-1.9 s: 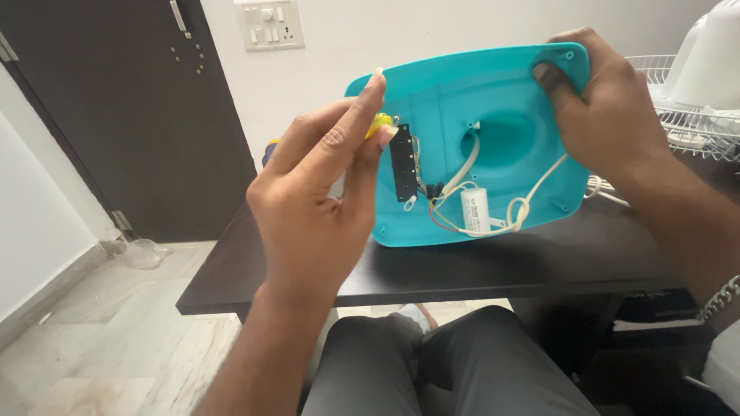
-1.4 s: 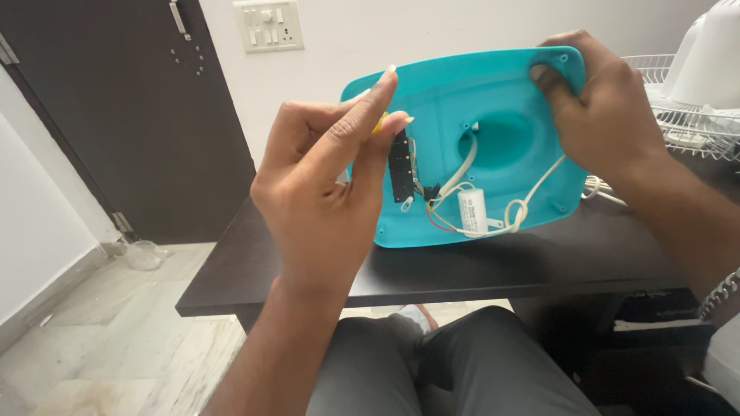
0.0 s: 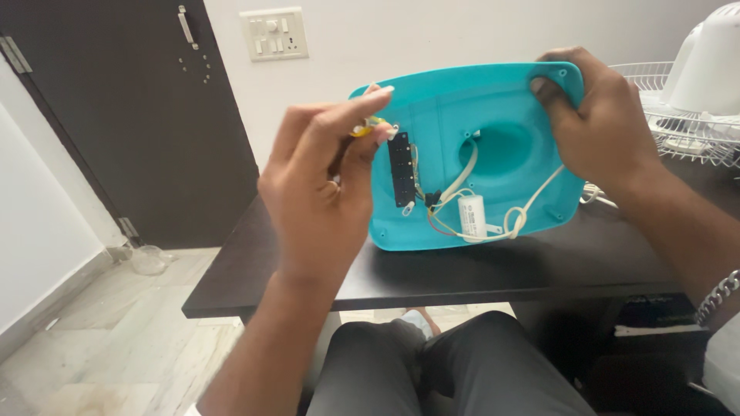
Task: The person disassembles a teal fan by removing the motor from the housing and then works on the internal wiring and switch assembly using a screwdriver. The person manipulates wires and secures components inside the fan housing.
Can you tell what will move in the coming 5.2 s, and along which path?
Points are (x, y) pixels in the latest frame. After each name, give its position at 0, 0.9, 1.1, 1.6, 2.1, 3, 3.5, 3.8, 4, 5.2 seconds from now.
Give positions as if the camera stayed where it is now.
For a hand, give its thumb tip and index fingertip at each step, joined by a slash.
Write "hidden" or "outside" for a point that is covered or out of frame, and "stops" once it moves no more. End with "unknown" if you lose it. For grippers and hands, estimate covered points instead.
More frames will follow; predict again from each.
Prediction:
yellow screwdriver: (367, 126) (370, 131) (363, 132) (346, 146) (382, 161) (392, 152) (374, 156) (370, 154) (371, 142) (379, 129)
left hand: (372, 125)/(379, 102) (385, 132)/(383, 102) (392, 128)/(373, 103) (398, 123)/(373, 115) (430, 141)/(397, 140) (423, 140)/(397, 136) (413, 142)/(378, 145) (420, 141)/(379, 142) (431, 130)/(385, 134) (401, 132)/(369, 134)
right hand: (536, 83)/(541, 63) (540, 83)/(545, 67) (540, 84)/(546, 67) (543, 82)/(548, 65) (544, 82)/(548, 67) (538, 86)/(541, 69) (546, 83)/(550, 69) (548, 85)/(552, 72) (549, 84)/(553, 72) (554, 85)/(560, 73)

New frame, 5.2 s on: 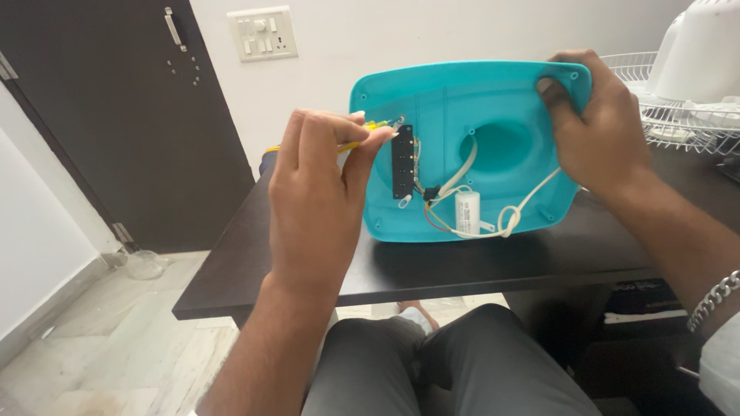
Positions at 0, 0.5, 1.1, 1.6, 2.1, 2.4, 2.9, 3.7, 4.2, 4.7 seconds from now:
teal fan base housing: (468, 151) (469, 151) (467, 151) (470, 152) (475, 151) (480, 151) (472, 157) (426, 128) stops
yellow screwdriver: (368, 129) (372, 131) (384, 151) (377, 137) (380, 127) (387, 127) (385, 100) (440, 125) (537, 119) (660, 156)
left hand: (390, 132)/(358, 135) (391, 135)/(363, 138) (418, 143)/(395, 129) (399, 134)/(388, 113) (392, 127)/(396, 91) (398, 128)/(404, 95) (414, 110)/(389, 91) (467, 141)/(440, 100) (566, 135)/(555, 64) (601, 64)/(593, 38)
right hand: (544, 82)/(549, 70) (543, 84)/(547, 71) (541, 84)/(544, 71) (541, 85)/(544, 69) (543, 88)/(545, 73) (548, 88)/(549, 74) (538, 87)/(541, 77) (553, 102)/(561, 74) (580, 160)/(569, 124) (677, 182)/(681, 167)

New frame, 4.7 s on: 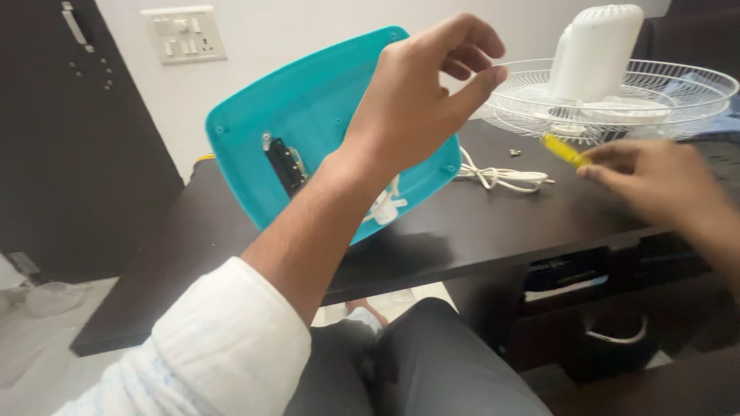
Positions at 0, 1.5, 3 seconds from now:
yellow screwdriver: (568, 153) (587, 190) (587, 190)
left hand: (505, 74)/(497, 50) (567, 210)/(561, 204) (401, 148)/(393, 136)
right hand: (585, 174)/(588, 160) (714, 196)/(717, 187) (465, 148)/(455, 137)

